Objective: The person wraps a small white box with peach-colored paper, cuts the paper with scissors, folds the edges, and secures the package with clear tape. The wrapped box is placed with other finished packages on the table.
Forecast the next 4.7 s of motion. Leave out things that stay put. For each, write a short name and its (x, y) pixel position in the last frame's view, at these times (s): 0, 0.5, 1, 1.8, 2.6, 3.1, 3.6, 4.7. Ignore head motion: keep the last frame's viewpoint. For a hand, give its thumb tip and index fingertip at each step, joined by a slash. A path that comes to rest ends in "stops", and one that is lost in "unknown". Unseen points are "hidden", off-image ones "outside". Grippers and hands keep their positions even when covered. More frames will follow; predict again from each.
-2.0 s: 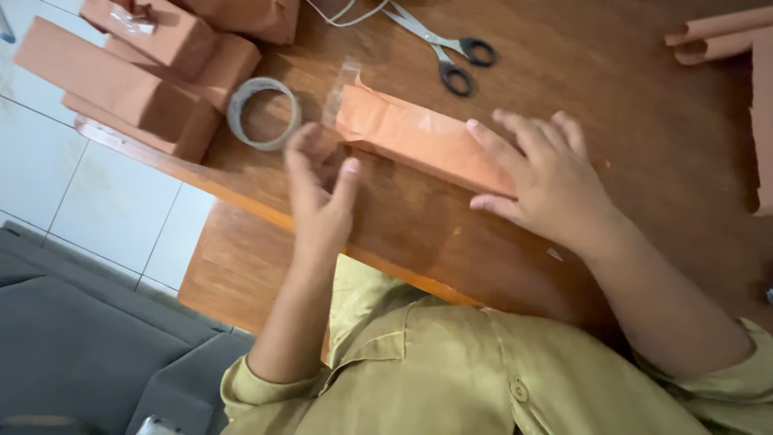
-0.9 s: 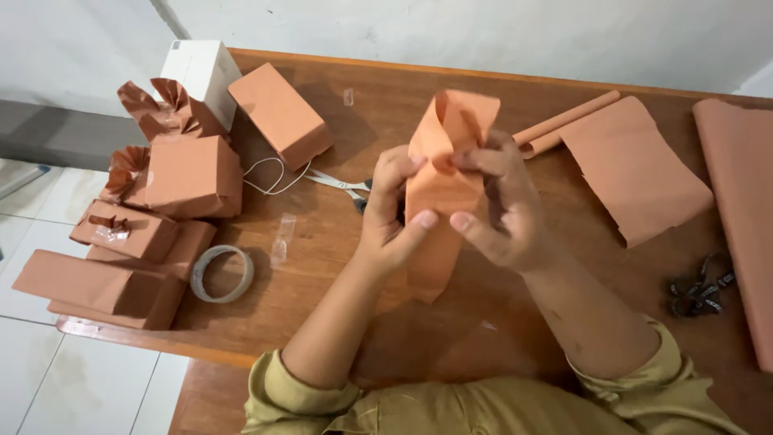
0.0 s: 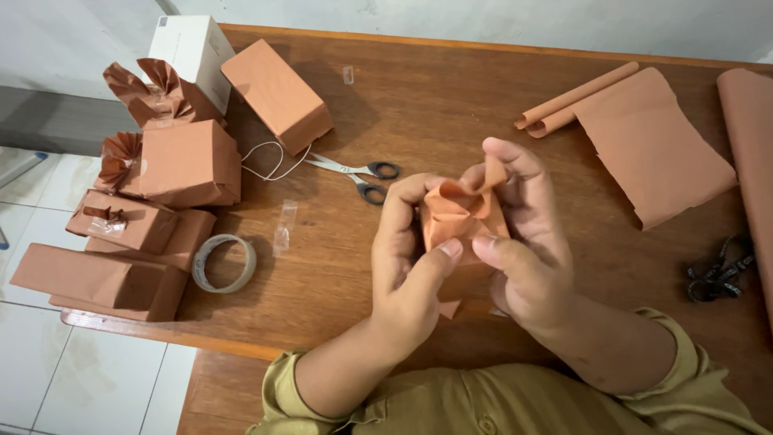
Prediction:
long box wrapped in peach paper: (464, 224) (470, 233) (477, 230) (480, 233) (461, 234) (462, 241) (463, 242) (473, 255)
left hand: (450, 250)/(440, 183) (454, 239)/(439, 193) (463, 256)/(461, 229) (482, 264)/(473, 233) (449, 234)/(443, 192) (449, 240)/(444, 191) (452, 243)/(446, 196) (452, 236)/(464, 233)
right hand: (483, 243)/(491, 147) (483, 223)/(480, 186) (494, 251)/(480, 215) (521, 265)/(534, 122) (488, 187)/(487, 170) (569, 169)/(531, 165) (482, 199)/(469, 189) (495, 233)/(491, 234)

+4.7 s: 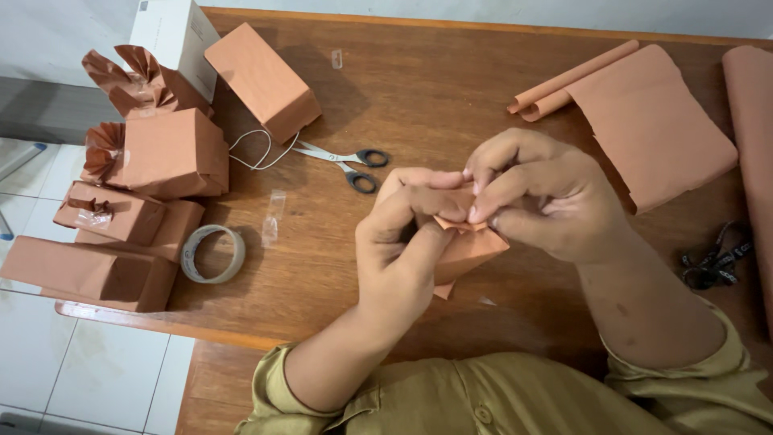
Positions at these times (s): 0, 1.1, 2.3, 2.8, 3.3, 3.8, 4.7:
long box wrapped in peach paper: (465, 242) (250, 196) (71, 320) (104, 311) (243, 268) (296, 242) (300, 238)
strip of clear tape: (277, 203) hidden (289, 207) (292, 209) (303, 219) (326, 239) (338, 233)
left hand: (443, 223)/(456, 219) (260, 233)/(208, 198) (91, 358)/(32, 341) (143, 337)/(74, 330) (278, 288)/(231, 293) (346, 258)/(335, 272) (345, 254)/(326, 269)
right hand: (488, 219)/(483, 219) (398, 210)/(390, 177) (284, 197)/(285, 190) (278, 189)/(280, 190) (280, 192)/(291, 165) (323, 259)/(329, 227) (334, 256)/(349, 217)

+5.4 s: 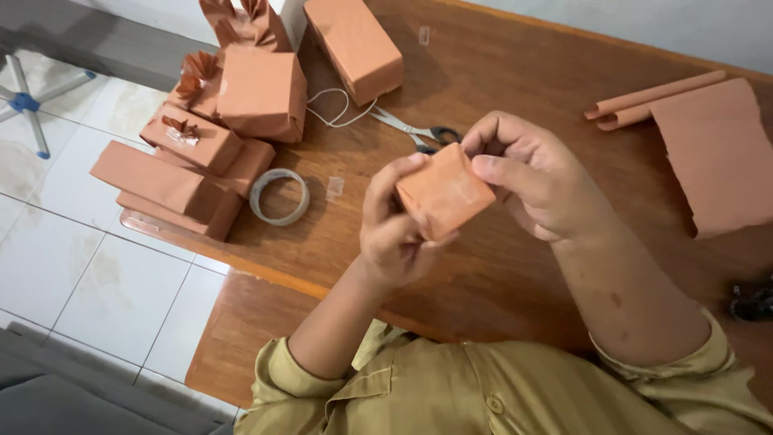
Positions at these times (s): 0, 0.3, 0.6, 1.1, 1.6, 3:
long box wrapped in peach paper: (444, 193) (406, 158) (469, 162) (489, 198) (513, 192) (502, 201)
left hand: (461, 225)/(426, 214) (322, 147)/(298, 123) (341, 176)/(320, 151) (472, 243)/(427, 173) (491, 223)/(471, 161) (474, 221)/(460, 164)
right hand: (479, 158)/(469, 146) (475, 220)/(466, 136) (544, 206)/(572, 89) (485, 254)/(575, 143) (533, 224)/(568, 149) (519, 201)/(513, 133)

